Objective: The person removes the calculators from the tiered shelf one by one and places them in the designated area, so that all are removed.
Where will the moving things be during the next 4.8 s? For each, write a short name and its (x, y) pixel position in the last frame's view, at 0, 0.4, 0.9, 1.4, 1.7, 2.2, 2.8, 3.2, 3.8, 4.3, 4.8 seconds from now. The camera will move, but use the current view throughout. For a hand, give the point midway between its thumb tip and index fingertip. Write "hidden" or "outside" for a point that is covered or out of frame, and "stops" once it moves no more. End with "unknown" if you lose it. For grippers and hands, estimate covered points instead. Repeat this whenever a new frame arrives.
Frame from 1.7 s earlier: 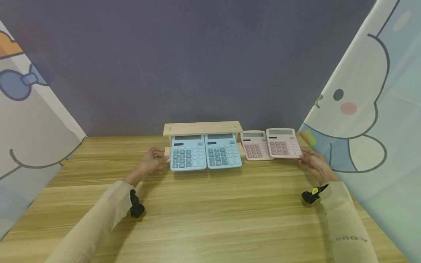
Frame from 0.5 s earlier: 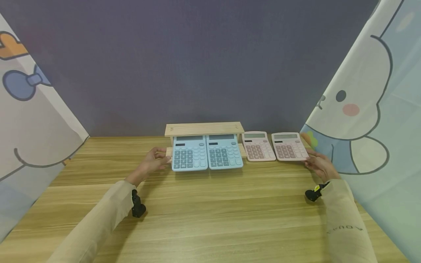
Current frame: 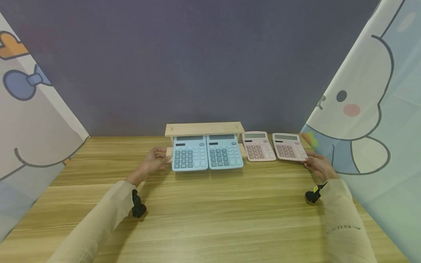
right hand: (307, 157) (306, 159) (306, 159) (308, 158) (308, 158) (306, 157) (306, 158) (308, 157) (304, 154) (296, 156) (284, 159)

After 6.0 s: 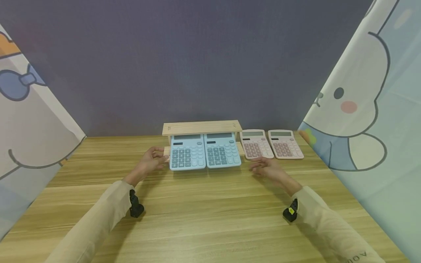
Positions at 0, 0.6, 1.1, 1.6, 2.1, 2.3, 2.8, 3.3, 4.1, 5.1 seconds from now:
light blue calculator: (222, 150) (222, 150) (222, 150) (221, 150) (222, 151) (222, 151) (223, 152) (224, 153) (228, 154) (242, 158)
right hand: (254, 168) (244, 166) (239, 163) (239, 162) (239, 163) (240, 163) (241, 165) (243, 166) (247, 167) (262, 173)

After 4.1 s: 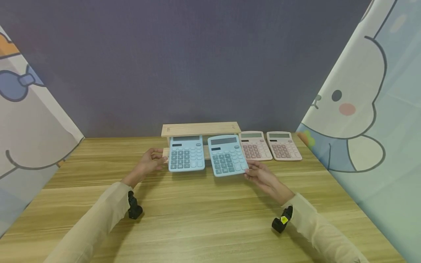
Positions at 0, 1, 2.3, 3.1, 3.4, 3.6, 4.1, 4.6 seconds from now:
light blue calculator: (228, 155) (241, 160) (265, 168) stops
right hand: (246, 168) (261, 174) (287, 183) stops

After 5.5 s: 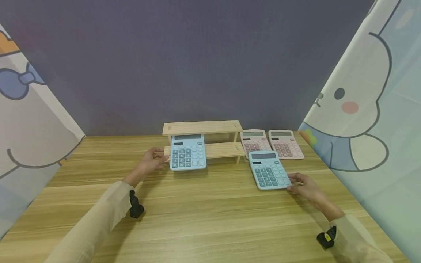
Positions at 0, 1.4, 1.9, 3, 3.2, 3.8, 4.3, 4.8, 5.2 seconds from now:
right hand: (290, 186) (292, 186) (293, 186) (276, 180) (268, 181) (247, 178) (232, 174) (218, 171) (210, 170)

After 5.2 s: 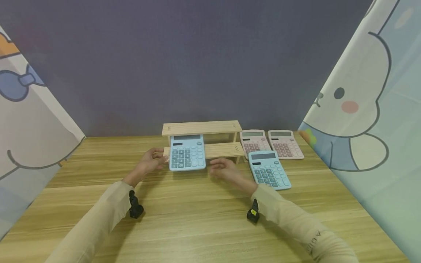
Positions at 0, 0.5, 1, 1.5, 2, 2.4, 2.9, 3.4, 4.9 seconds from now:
light blue calculator: (187, 152) (187, 152) (187, 152) (187, 152) (187, 153) (187, 155) (188, 155) (188, 156) (208, 159)
right hand: (210, 170) (204, 167) (201, 165) (201, 165) (201, 166) (201, 167) (202, 169) (203, 171) (224, 174)

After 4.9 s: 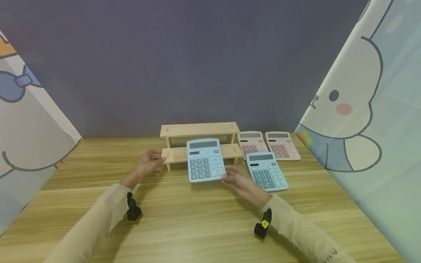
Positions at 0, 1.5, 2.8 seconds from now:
light blue calculator: (206, 160) (243, 158) (276, 162)
right hand: (222, 175) (262, 175) (299, 181)

